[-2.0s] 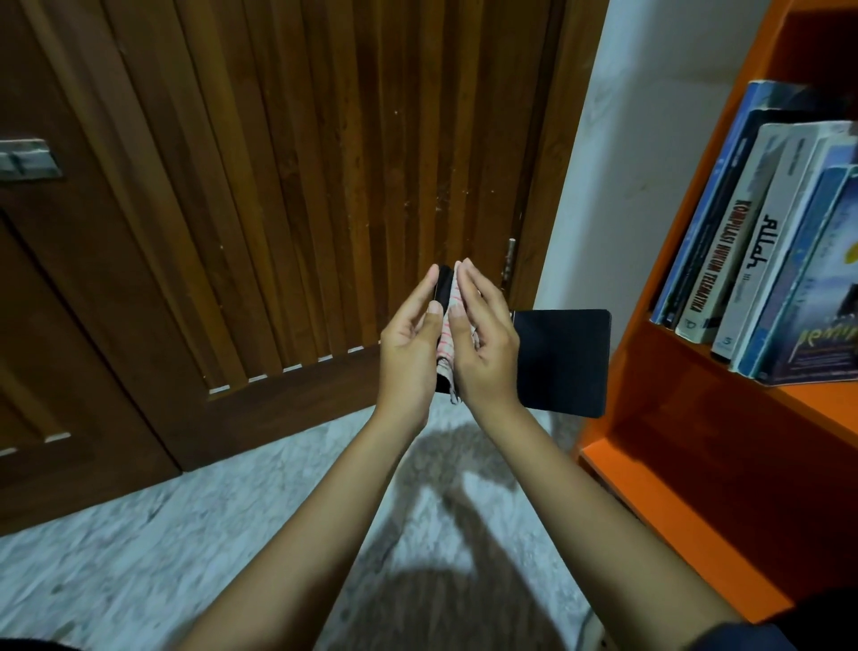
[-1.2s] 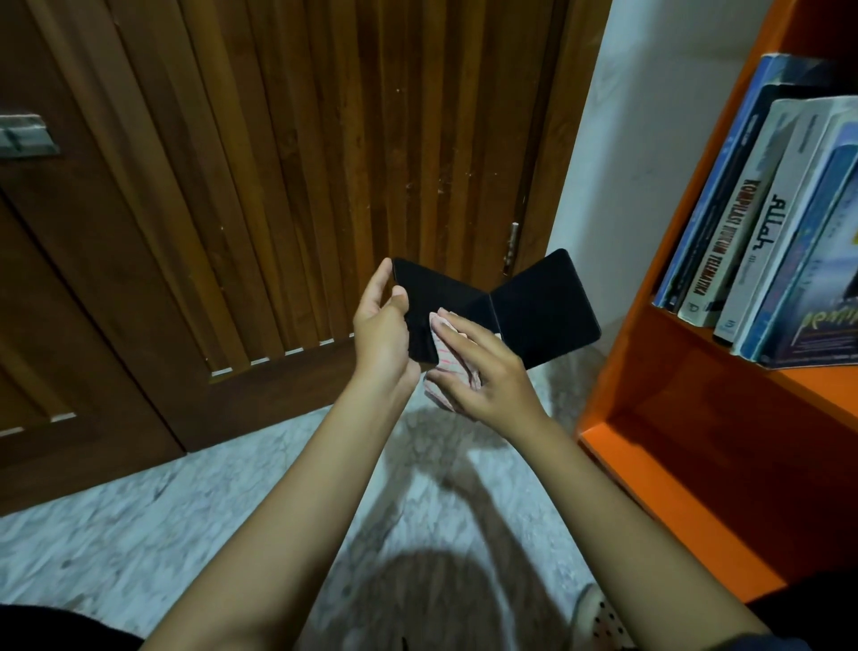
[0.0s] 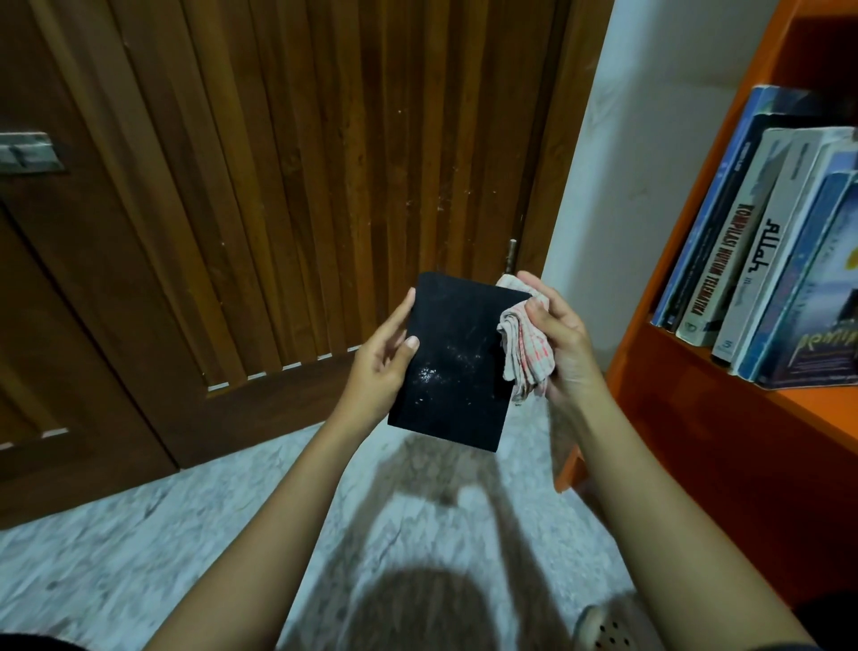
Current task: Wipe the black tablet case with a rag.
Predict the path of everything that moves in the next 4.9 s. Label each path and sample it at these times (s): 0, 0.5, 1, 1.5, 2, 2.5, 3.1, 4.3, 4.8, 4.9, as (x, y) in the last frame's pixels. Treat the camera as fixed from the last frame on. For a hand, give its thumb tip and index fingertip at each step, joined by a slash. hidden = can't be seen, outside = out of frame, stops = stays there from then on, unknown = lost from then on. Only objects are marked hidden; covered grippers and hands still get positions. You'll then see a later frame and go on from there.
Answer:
black L-shaped tablet case: (459, 360) (470, 351) (462, 370) (463, 345) (459, 329) (432, 308) (426, 303) (450, 386) (451, 377) (452, 378)
pink and white checked rag: (526, 344) (506, 337) (458, 330) (460, 351) (469, 367) (439, 385) (421, 411) (473, 382) (428, 390) (423, 393)
left hand: (422, 337)/(417, 290) (436, 332)/(426, 287) (450, 337)/(440, 288) (425, 338)/(412, 287) (440, 327)/(420, 277) (396, 326)/(381, 275) (390, 311)/(366, 273) (416, 328)/(428, 315) (408, 334)/(421, 314) (405, 338)/(417, 316)
right hand: (521, 302)/(513, 278) (520, 301)/(528, 275) (462, 295)/(463, 262) (449, 337)/(426, 302) (483, 337)/(488, 307) (428, 373)/(405, 342) (430, 386)/(419, 350) (487, 344)/(490, 319) (432, 353)/(431, 319) (426, 355)/(419, 322)

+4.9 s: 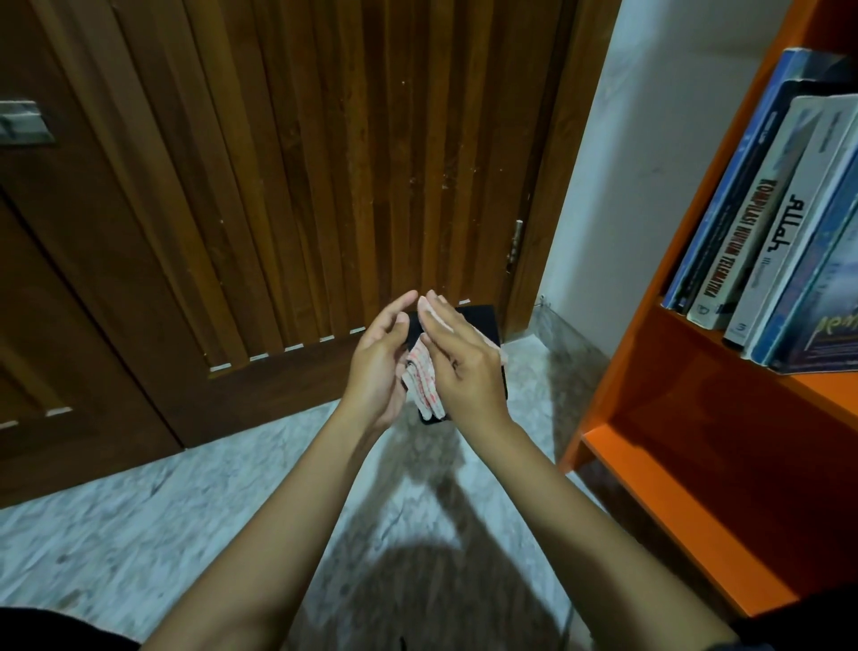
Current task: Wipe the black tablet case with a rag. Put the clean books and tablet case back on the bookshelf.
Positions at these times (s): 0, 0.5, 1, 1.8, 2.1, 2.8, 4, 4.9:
black L-shaped tablet case: (456, 360) (458, 339) (461, 329) (416, 374) (424, 407) (441, 387) outside outside
pink and white checked rag: (426, 373) (487, 350) (449, 378) (464, 469) (455, 531) (460, 537) hidden hidden
left hand: (408, 318)/(420, 296) (406, 297)/(422, 275) (409, 303)/(425, 281) (367, 337)/(381, 328) (387, 375)/(397, 369) (406, 347)/(418, 340) outside outside/(763, 175)
right hand: (429, 336)/(423, 302) (484, 322)/(466, 288) (451, 348)/(445, 311) (471, 453)/(465, 445) (461, 512)/(457, 506) (487, 431)/(480, 425) outside outside

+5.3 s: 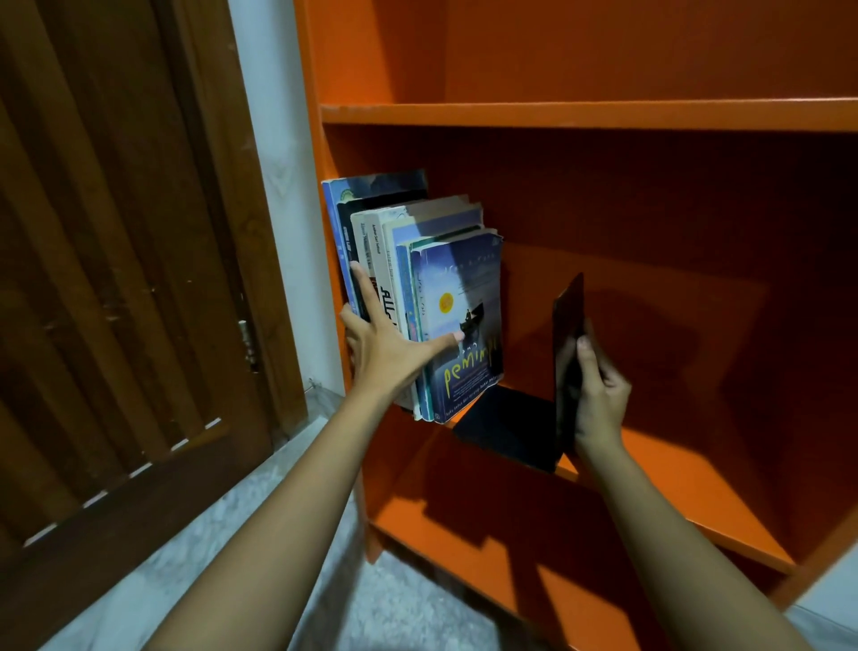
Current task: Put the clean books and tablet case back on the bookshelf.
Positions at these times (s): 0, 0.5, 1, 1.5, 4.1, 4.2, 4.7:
black L-shaped tablet case: (554, 396) (563, 413) (486, 355) (500, 361) (510, 364) (508, 368) (455, 340)
bunch of paperback books: (416, 298) (419, 296) (407, 277) (401, 280) (415, 282) (411, 281) (394, 288)
left hand: (463, 333)/(355, 261) (455, 321)/(356, 245) (430, 310)/(354, 236) (437, 304)/(353, 250) (443, 313)/(344, 250) (440, 310)/(340, 243) (430, 323)/(321, 246)
right hand: (577, 343)/(574, 335) (592, 358)/(593, 344) (507, 317)/(514, 307) (522, 321)/(513, 314) (527, 326)/(521, 326) (524, 329)/(522, 336) (463, 303)/(466, 295)

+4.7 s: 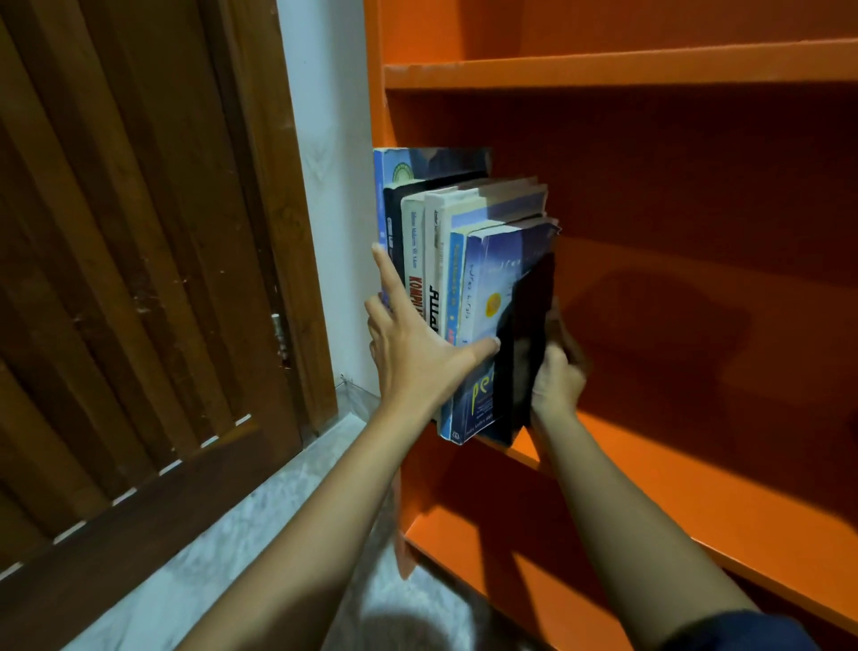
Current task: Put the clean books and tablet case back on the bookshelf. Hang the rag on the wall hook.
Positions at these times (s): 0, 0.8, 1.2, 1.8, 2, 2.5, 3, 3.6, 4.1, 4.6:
pink and white checked rag: hidden hidden hidden hidden outside outside outside (140, 397) outside hidden
left hand: (502, 337)/(377, 241) (480, 294)/(419, 243) (486, 288)/(427, 240) (474, 344)/(432, 283) (424, 448)/(403, 414) outside outside (67, 362)/(80, 341) outside unknown
right hand: (535, 311)/(538, 302) (531, 325)/(528, 320) (534, 320)/(539, 309) (519, 378)/(528, 357) (474, 476)/(472, 478) outside outside (144, 347)/(129, 342) outside unknown

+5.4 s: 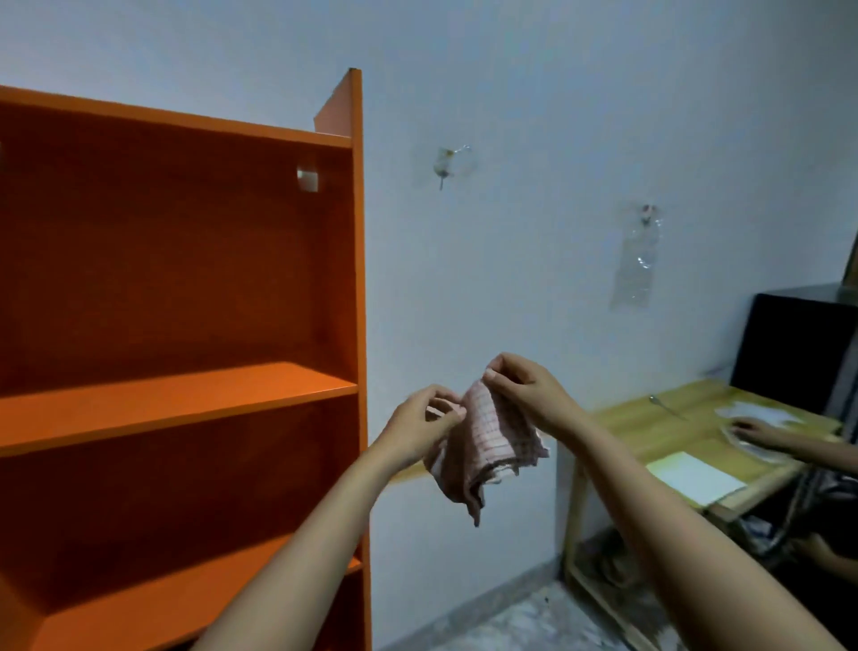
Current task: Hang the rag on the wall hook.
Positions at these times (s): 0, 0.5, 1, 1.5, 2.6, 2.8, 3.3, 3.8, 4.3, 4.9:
pink and white checked rag: (485, 447) (544, 372) (517, 285) (460, 210) (446, 203) (445, 207) (448, 205) (443, 207) (447, 206) (450, 204)
left hand: (464, 410)/(463, 404) (534, 351)/(530, 352) (506, 263)/(508, 264) (448, 188)/(448, 188) (432, 172)/(438, 170) (432, 175)/(438, 171) (439, 186)/(441, 178) (435, 191)/(442, 186) (440, 190)/(448, 189) (439, 193)/(433, 188)
right hand: (483, 375)/(490, 386) (558, 321)/(561, 325) (528, 274)/(527, 267) (467, 199)/(467, 190) (442, 173)/(438, 171) (443, 174)/(439, 173) (446, 184)/(443, 172) (446, 185)/(442, 174) (447, 188)/(444, 178) (460, 201)/(457, 192)

